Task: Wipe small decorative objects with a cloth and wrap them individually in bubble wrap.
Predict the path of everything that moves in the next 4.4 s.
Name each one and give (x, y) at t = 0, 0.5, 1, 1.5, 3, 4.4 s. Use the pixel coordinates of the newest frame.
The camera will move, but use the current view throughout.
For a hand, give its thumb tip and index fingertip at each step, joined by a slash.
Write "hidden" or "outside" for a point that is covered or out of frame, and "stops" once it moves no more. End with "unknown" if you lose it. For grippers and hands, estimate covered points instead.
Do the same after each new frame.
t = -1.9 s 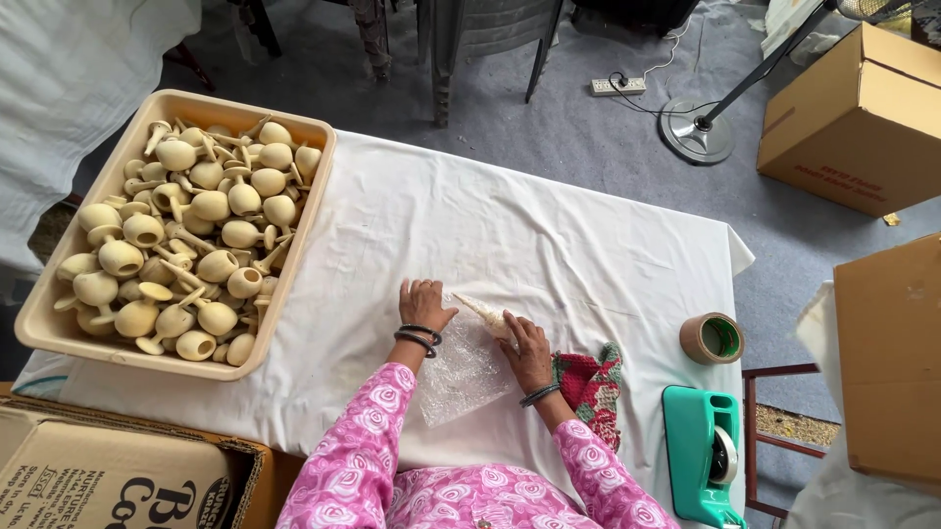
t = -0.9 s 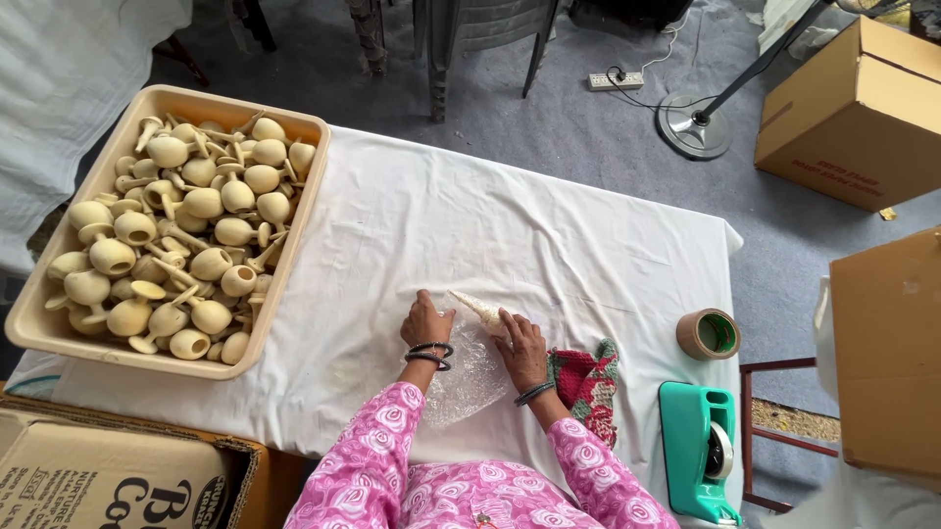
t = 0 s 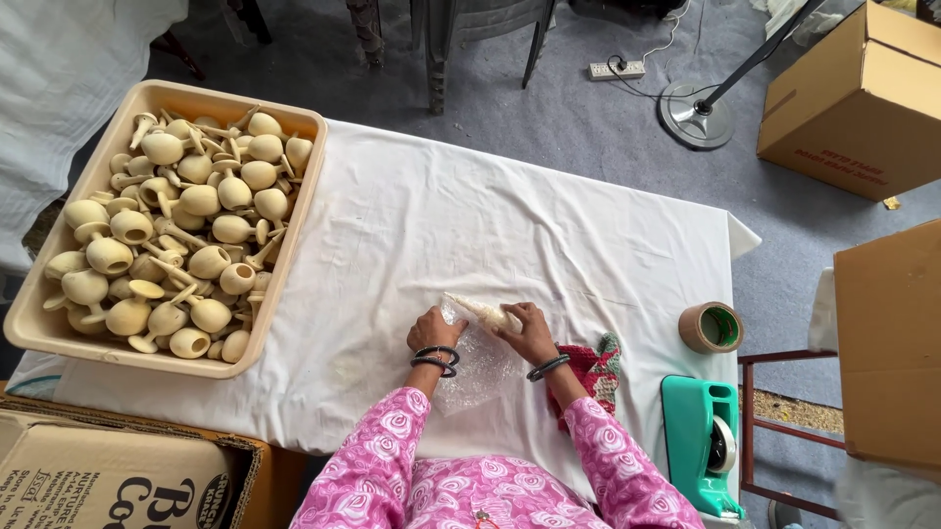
cream cone-shaped ornament: (485, 313) (480, 320) (480, 318) (493, 300) (485, 294) (511, 261)
clear bubble wrap sheet: (472, 360) (471, 356) (470, 348) (484, 330) (481, 301) (512, 269)
left hand: (468, 323)/(441, 316) (468, 330)/(452, 330) (467, 358)/(457, 342) (478, 346)/(470, 339) (479, 325)/(476, 319) (526, 272)/(520, 247)
right hand: (494, 330)/(507, 296) (491, 345)/(492, 305) (488, 344)/(484, 308) (507, 327)/(497, 291) (490, 320)/(498, 284) (498, 309)/(515, 257)

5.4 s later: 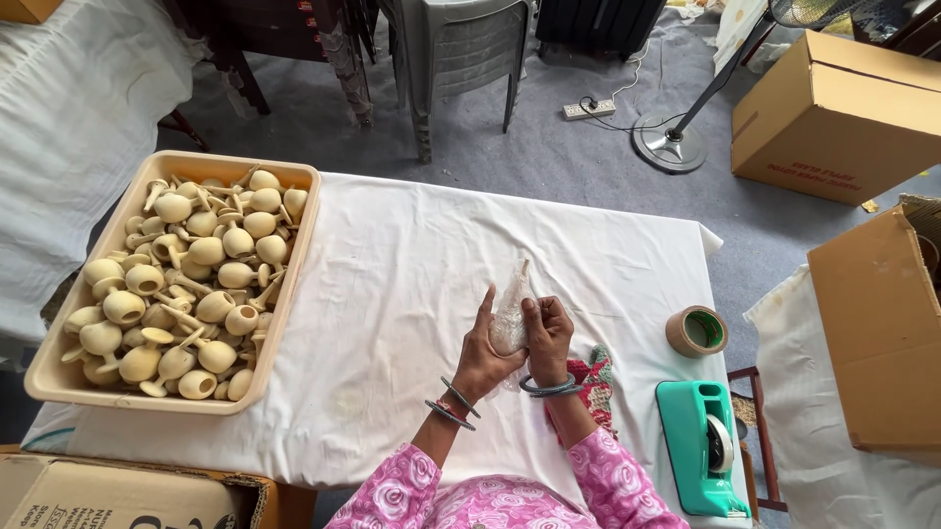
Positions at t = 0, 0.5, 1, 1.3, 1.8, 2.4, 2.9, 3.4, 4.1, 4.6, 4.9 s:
cream cone-shaped ornament: (510, 314) (516, 319) (503, 312) (474, 309) (477, 322) (495, 332) (475, 320) (465, 311) (468, 315) stops
clear bubble wrap sheet: (509, 323) (514, 337) (504, 328) (478, 319) (481, 329) (494, 336) (479, 326) (469, 315) (474, 320) stops
left hand: (528, 352)/(488, 282) (512, 348)/(486, 298) (522, 329)/(514, 298) (486, 296)/(476, 286) (472, 301)/(475, 297) (488, 304)/(502, 308) (453, 297)/(468, 297) (475, 301)/(458, 287) (482, 310)/(468, 294) (484, 317)/(472, 302) (496, 322)/(476, 301)
right hand: (527, 302)/(527, 311) (525, 305)/(514, 320) (524, 300)/(514, 311) (521, 370)/(531, 345) (509, 367)/(512, 357) (525, 349)/(528, 336) (493, 373)/(498, 354) (492, 367)/(496, 364) (517, 335)/(519, 337) (506, 351)/(507, 345) (504, 343)/(508, 339)

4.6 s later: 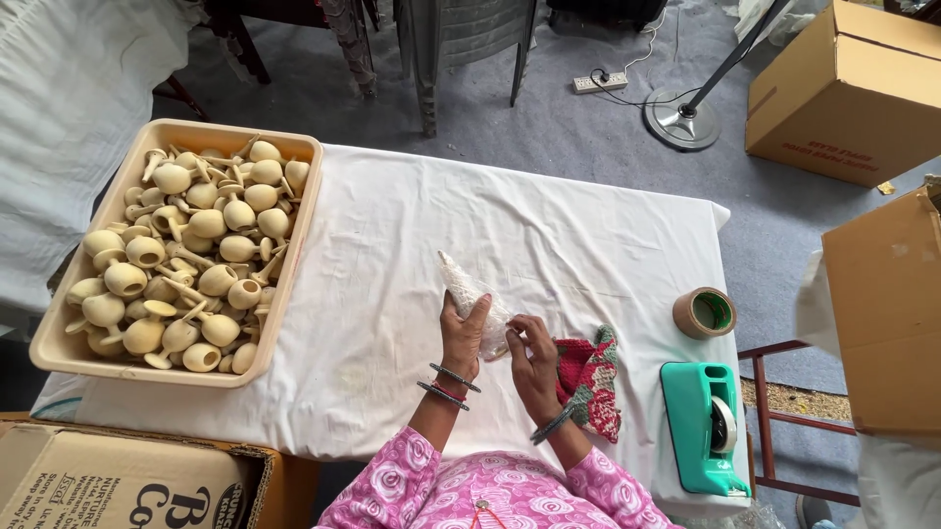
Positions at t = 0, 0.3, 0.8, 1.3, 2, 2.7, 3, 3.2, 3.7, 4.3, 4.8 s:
cream cone-shaped ornament: (472, 301) (477, 297) (492, 291) (525, 289) (512, 300) (509, 300) (519, 285) (522, 292) (488, 288) (505, 298) (506, 302)
clear bubble wrap sheet: (476, 307) (478, 302) (493, 301) (525, 295) (513, 304) (511, 303) (520, 290) (523, 296) (489, 293) (505, 306) (504, 315)
left hand: (488, 297)/(475, 281) (499, 303)/(479, 281) (496, 286)/(494, 275) (503, 331)/(497, 319) (511, 351)/(509, 333) (519, 350)/(519, 334) (522, 333)/(515, 331) (519, 354)/(520, 339) (512, 301)/(496, 292) (523, 323)/(489, 281) (515, 318)/(519, 312)
right hand: (509, 332)/(510, 326) (507, 324)/(512, 319) (526, 316)/(491, 326) (557, 305)/(515, 307) (544, 317)/(512, 330) (538, 325)/(510, 336) (546, 313)/(523, 321) (550, 314)/(522, 323) (512, 330)/(513, 329) (514, 306)/(512, 279) (512, 285)/(505, 296)

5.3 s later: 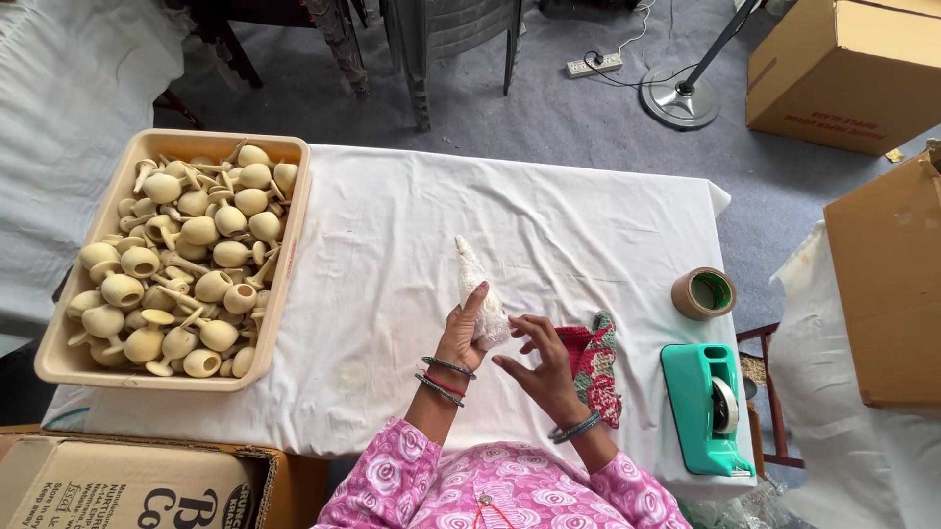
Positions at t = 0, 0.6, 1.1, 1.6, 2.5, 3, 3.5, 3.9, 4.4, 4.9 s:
cream cone-shaped ornament: (478, 294) (491, 302) (484, 292) (492, 293) (490, 287) (493, 290) (518, 309) (574, 333) (588, 353) (555, 336)
clear bubble wrap sheet: (481, 301) (492, 312) (485, 299) (492, 300) (489, 293) (490, 294) (516, 313) (568, 339) (579, 362) (551, 344)
left hand: (480, 287)/(488, 289) (492, 299)/(499, 303) (501, 297)/(495, 295) (509, 305)/(499, 302) (505, 315)/(503, 305) (501, 327)/(491, 310) (523, 347)/(520, 331) (570, 359)/(547, 327) (583, 391)/(582, 376) (560, 375)/(558, 354)
right hand: (493, 361)/(506, 318) (515, 345)/(516, 337) (514, 349)/(515, 338) (504, 338)/(514, 343) (488, 336)/(502, 296) (493, 295)/(488, 280) (535, 330)/(531, 312) (573, 299)/(584, 293) (611, 319)/(601, 332) (557, 314)/(540, 319)

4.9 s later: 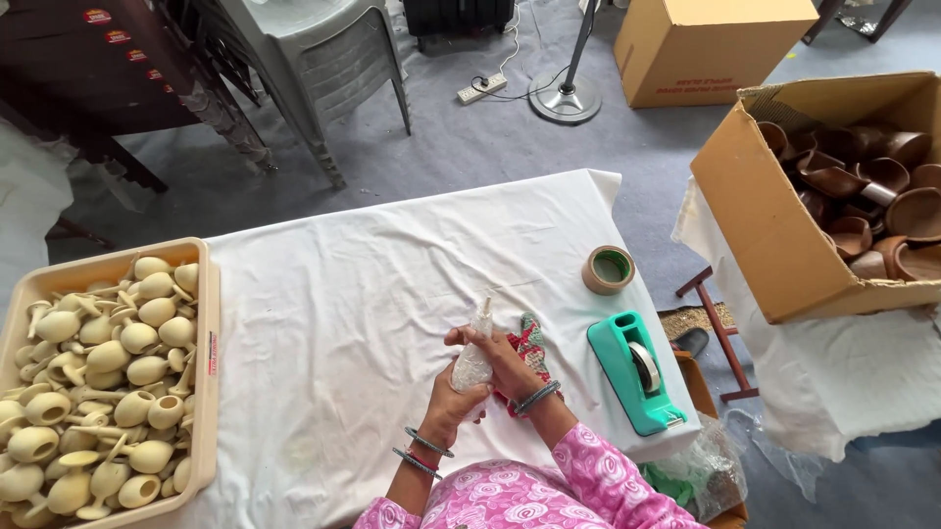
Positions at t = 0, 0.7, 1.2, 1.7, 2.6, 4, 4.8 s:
cream cone-shaped ornament: (475, 350) (444, 346) (425, 345) (423, 345) (406, 336) (446, 349) (439, 344)
clear bubble wrap sheet: (473, 359) (442, 350) (424, 349) (421, 350) (405, 340) (448, 353) (438, 350)
left hand: (489, 386)/(485, 366) (459, 378)/(442, 365) (442, 377)/(428, 367) (439, 377)/(426, 368) (422, 363)/(417, 356) (453, 380)/(461, 363) (446, 373)/(456, 359)
right hand: (468, 329)/(457, 339) (696, 402)/(695, 402) (659, 406)/(658, 410) (667, 413)/(669, 419) (700, 442)/(708, 443) (468, 327)/(485, 327) (455, 347)/(455, 331)

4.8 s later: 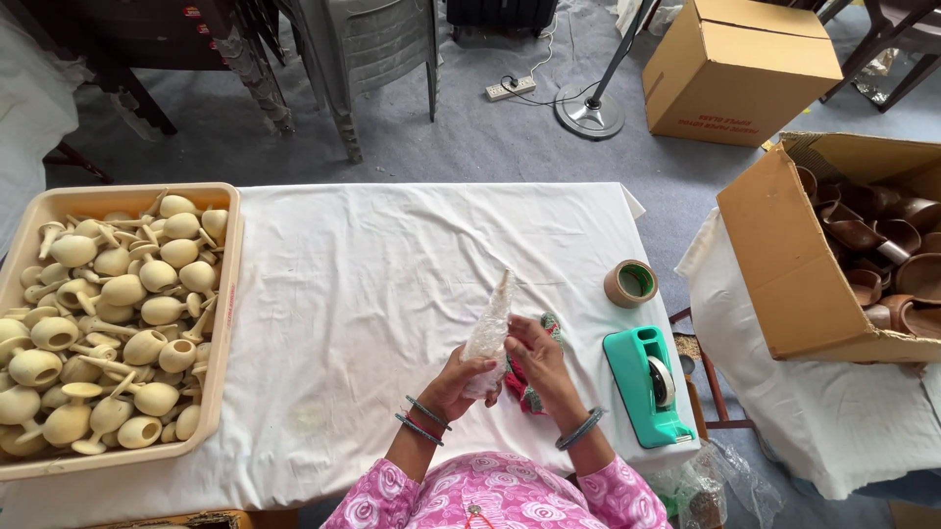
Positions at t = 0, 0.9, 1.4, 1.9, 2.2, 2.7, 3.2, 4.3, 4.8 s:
cream cone-shaped ornament: (488, 332) (496, 326) (458, 318) (462, 317) (468, 314) (471, 318) (447, 311) (471, 323) (488, 331)
clear bubble wrap sheet: (487, 338) (496, 334) (461, 322) (465, 322) (470, 318) (473, 323) (446, 316) (470, 329) (487, 337)
left hand: (493, 361)/(500, 350) (497, 345)/(506, 338) (477, 326)/(464, 321) (489, 336)/(473, 323) (492, 342)/(477, 325) (484, 344)/(479, 328) (460, 339)/(455, 327) (478, 355)/(473, 338) (491, 362)/(486, 342)
right hand: (509, 336)/(506, 322) (506, 312)/(483, 324) (481, 374)/(509, 330) (484, 356)/(495, 347) (489, 354)/(497, 346) (491, 365)/(506, 327) (699, 424)/(699, 420) (698, 463)/(696, 472) (715, 459)/(723, 465)

